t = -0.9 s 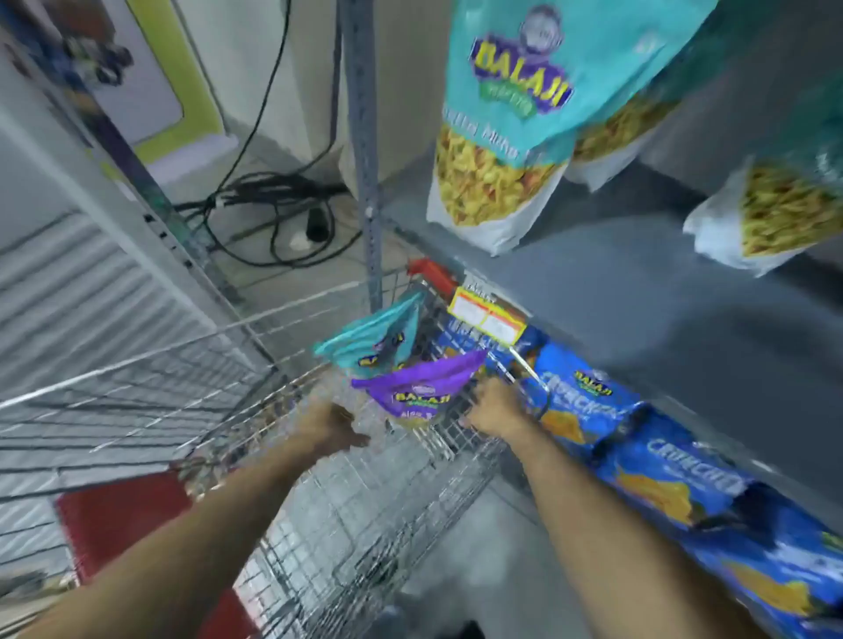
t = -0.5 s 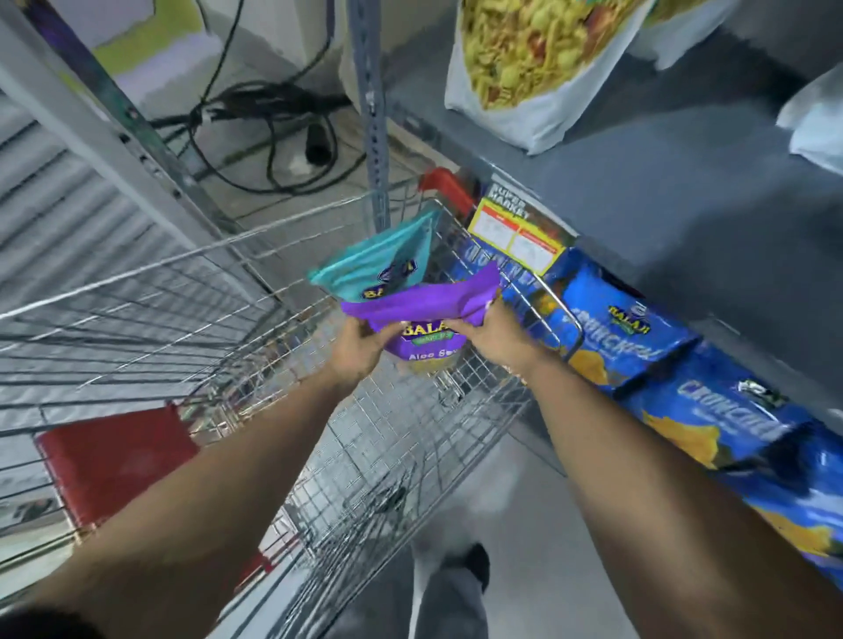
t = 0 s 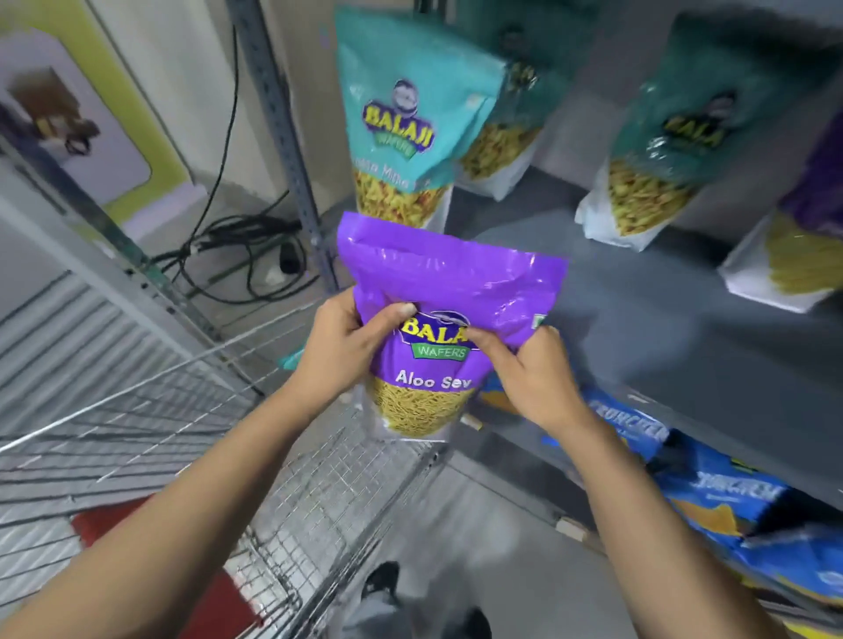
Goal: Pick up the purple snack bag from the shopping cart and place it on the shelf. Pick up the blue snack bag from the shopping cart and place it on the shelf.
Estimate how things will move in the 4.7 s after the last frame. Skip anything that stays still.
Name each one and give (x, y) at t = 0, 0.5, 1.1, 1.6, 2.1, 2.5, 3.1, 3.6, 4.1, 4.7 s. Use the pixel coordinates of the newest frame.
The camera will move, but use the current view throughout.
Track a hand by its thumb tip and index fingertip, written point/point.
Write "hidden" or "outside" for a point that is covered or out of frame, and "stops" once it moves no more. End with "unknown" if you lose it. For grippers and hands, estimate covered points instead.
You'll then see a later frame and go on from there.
purple Balaji Aloo Sev snack bag: (435, 327) outside outside stops
teal Balaji Khatta Mitha snack bag: (292, 360) (292, 360) (292, 360) (292, 360) (324, 358) (365, 344) (636, 202) (639, 202) (590, 209) (590, 219)
left hand: (410, 304)/(413, 308) outside (780, 279)/(757, 257) (304, 434)/(299, 433) (304, 357)/(311, 357) (341, 296)/(357, 304) (600, 137)/(594, 145) (596, 151)/(570, 132) (528, 285)/(532, 248) (525, 288)/(489, 246)
right hand: (471, 327)/(474, 334) outside outside (380, 386)/(395, 401) (340, 353)/(350, 344) (412, 338)/(417, 322) (659, 190)/(670, 176) (716, 190)/(735, 172) (544, 305)/(576, 274) (556, 324)/(615, 276)

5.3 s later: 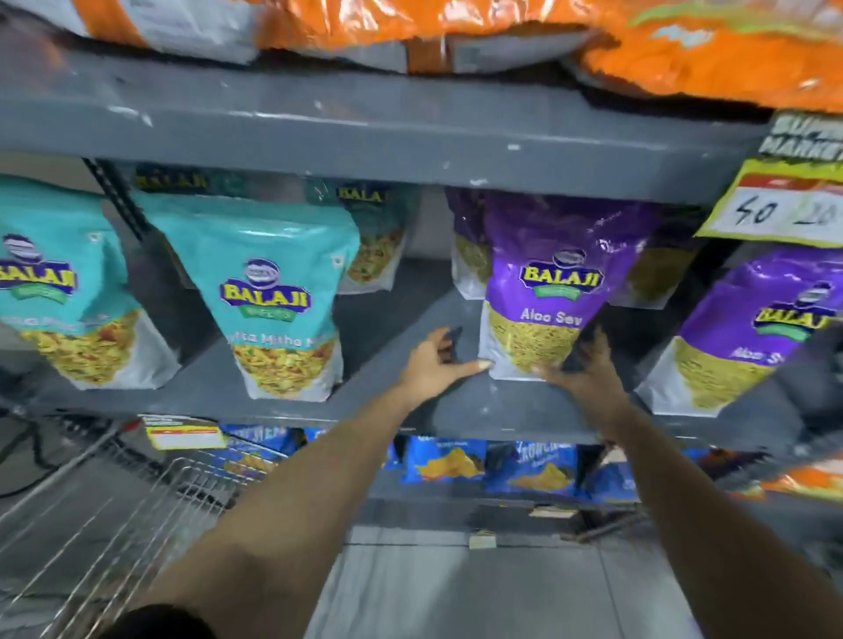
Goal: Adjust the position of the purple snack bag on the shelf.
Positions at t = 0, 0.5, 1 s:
purple Balaji Aloo Sev snack bag: (553, 285) (541, 304) (540, 310)
left hand: (485, 366)/(458, 332) (498, 381)/(482, 362) (464, 261)/(463, 251)
right hand: (534, 379)/(575, 328) (520, 395)/(547, 354) (652, 248)/(640, 248)

